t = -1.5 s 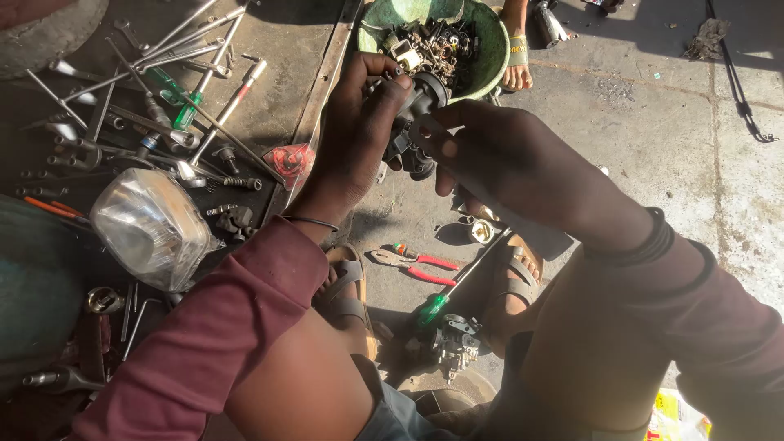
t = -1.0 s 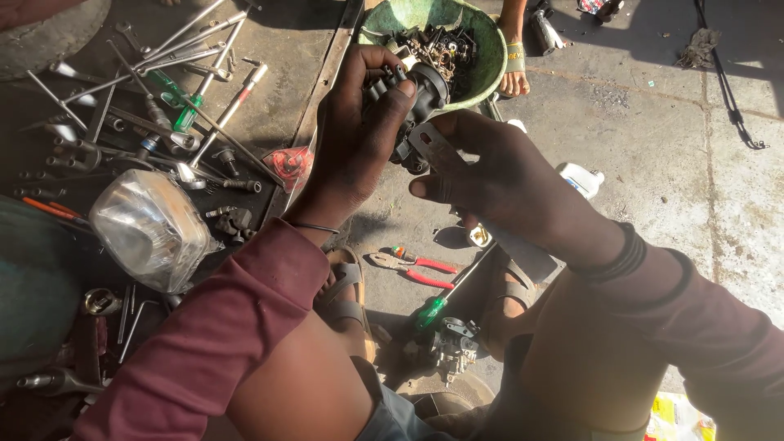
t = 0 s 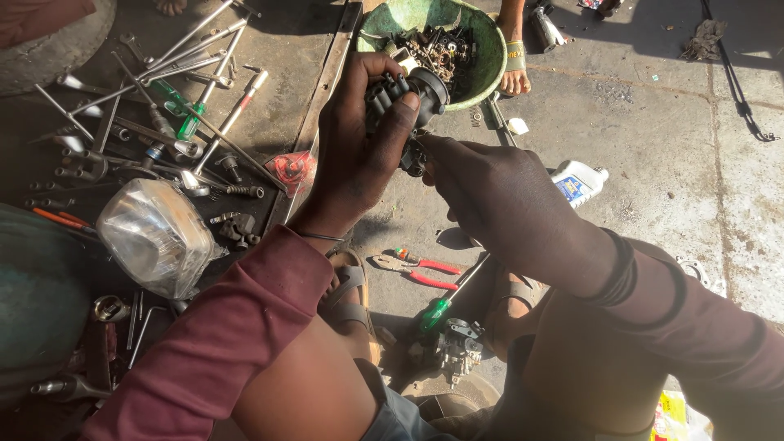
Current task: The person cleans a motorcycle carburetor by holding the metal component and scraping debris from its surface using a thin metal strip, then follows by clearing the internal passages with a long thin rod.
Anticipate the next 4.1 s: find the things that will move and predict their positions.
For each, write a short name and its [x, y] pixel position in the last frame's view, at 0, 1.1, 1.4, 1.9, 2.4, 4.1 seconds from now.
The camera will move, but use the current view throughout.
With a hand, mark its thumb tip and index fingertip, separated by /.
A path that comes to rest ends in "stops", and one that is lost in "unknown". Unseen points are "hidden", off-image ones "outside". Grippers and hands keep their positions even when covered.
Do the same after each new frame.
dark metal carburetor: [409, 113] [414, 131] [415, 124] [430, 145] [481, 128] [417, 161]
flat metal strip (saw blade): hidden [484, 157] [429, 248] stops
left hand: [411, 99]/[398, 76] [366, 81]/[387, 88] [358, 45]/[393, 75] [396, 86]/[444, 100] [371, 84]/[388, 94] [414, 149]/[431, 154]
right hand: [433, 187]/[425, 163] [449, 147]/[455, 124] [482, 97]/[473, 96] [434, 212]/[451, 86] [512, 134]/[496, 114] unknown

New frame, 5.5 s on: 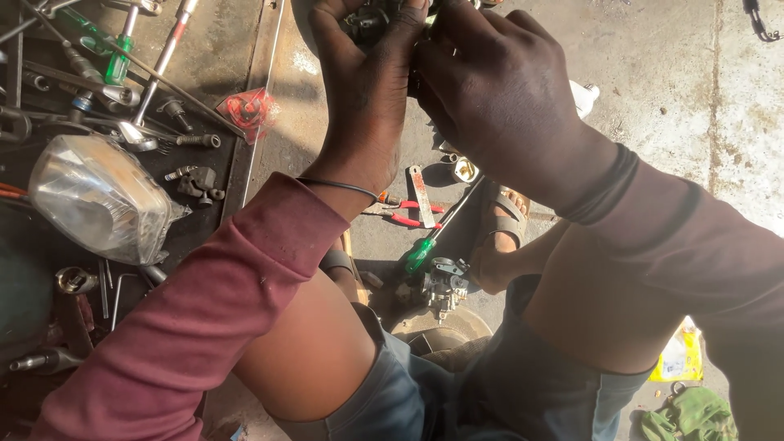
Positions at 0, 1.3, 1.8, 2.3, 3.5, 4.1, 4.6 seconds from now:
dark metal carburetor: [386, 18] [392, 9] [379, 14] [380, 18] [395, 13] outside hidden
left hand: [416, 7]/outside [427, 7]/outside [420, 4]/outside [435, 2]/outside [452, 1]/outside outside/[375, 1] outside/[369, 26]
right hand: [421, 81]/[422, 61] [445, 84]/[423, 67] [415, 91]/[415, 69] [430, 46]/[431, 46] [416, 37]/[405, 52] [416, 13]/[433, 29] [407, 10]/[415, 7]

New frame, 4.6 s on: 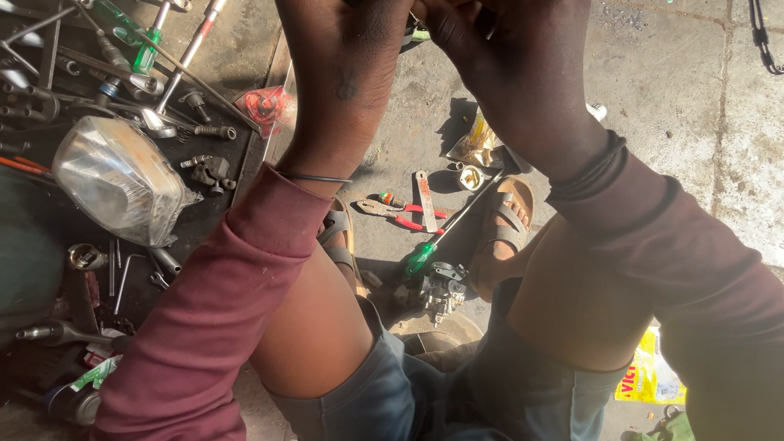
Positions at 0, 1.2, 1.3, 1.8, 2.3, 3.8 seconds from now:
dark metal carburetor: hidden [357, 5] outside [375, 23] [396, 38] hidden
left hand: outside/[388, 24] outside outside outside [398, 19]/[357, 10] [279, 46]/[268, 45]
right hand: [424, 10]/[432, 8] [403, 28]/[424, 38] [408, 11]/[410, 13] [420, 47]/[405, 24] [401, 90]/[402, 84] [430, 174]/[434, 156]

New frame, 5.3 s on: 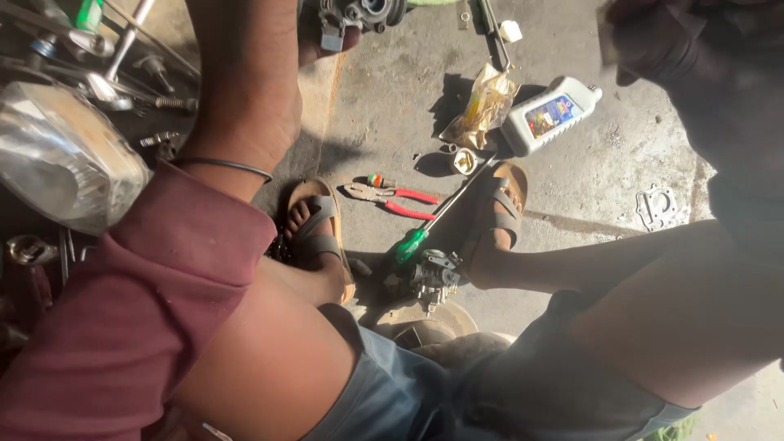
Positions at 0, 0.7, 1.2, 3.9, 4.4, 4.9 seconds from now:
dark metal carburetor: [358, 12] outside outside hidden [444, 95] [494, 30]
flat metal strip (saw blade): [609, 37] outside outside hidden [672, 63] outside
left hand: outside outside outside [329, 156]/[333, 156] [397, 50]/[386, 45] outside
right hand: [611, 38]/[608, 39] outside outside [436, 209]/[420, 201] [574, 97]/[564, 77] [558, 57]/[560, 36]

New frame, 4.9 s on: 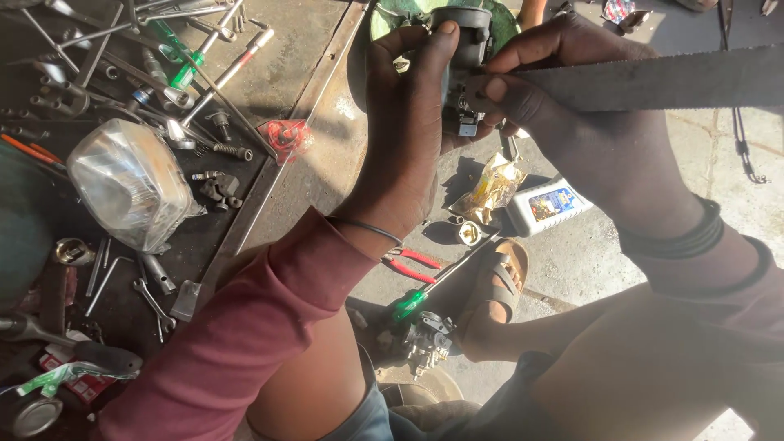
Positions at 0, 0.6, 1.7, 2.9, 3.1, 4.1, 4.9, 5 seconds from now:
dark metal carburetor: [459, 71] [452, 62] [402, 11] [401, 56] [401, 59] [418, 54] stops
flat metal strip (saw blade): [643, 83] [628, 107] [716, 89] [535, 58] [518, 62] [508, 80] [513, 73] [510, 72]
left hand: [443, 36]/[435, 37] [435, 38]/[420, 36] outside [360, 9]/[371, 18] [368, 15]/[378, 25] outside/[406, 11] [389, 10]/[412, 22] [386, 8]/[405, 20]
right hand: [498, 88]/[500, 74] [488, 87]/[502, 76] [515, 64]/[522, 83] [585, 73]/[576, 43] [555, 78]/[559, 50] [543, 76]/[573, 79] [545, 67]/[566, 58] [551, 69]/[569, 59]

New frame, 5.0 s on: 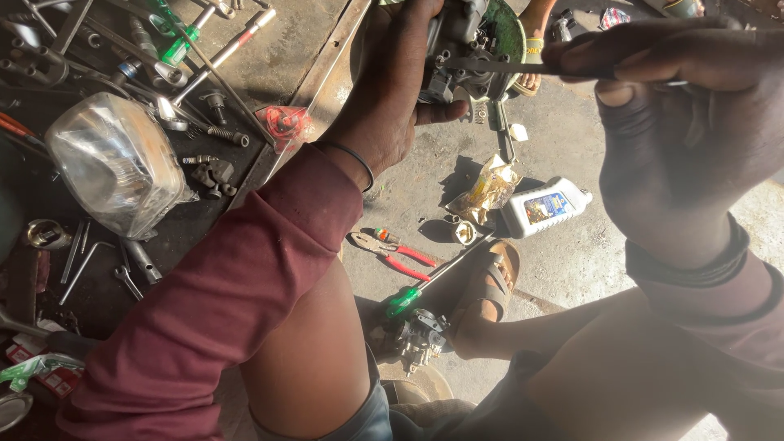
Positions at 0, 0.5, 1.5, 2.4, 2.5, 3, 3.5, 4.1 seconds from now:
dark metal carburetor: [454, 49] [449, 41] [423, 35] [442, 31] [444, 30] [439, 33] [421, 46] [423, 46]
flat metal strip (saw blade): [570, 72] [597, 58] [544, 58] [537, 58] [539, 57] [532, 65] [529, 71] [540, 69]
left hand: outside/[440, 10] outside outside [394, 13]/outside [390, 4]/outside [396, 16]/[414, 7] [396, 6]/[403, 4] outside
right hand: [614, 72]/[637, 64] [643, 72]/[664, 56] [583, 80]/[593, 37] [605, 76]/[589, 56] [608, 77]/[586, 56] [600, 75]/[580, 56] [554, 115]/[565, 46] [572, 106]/[577, 29]

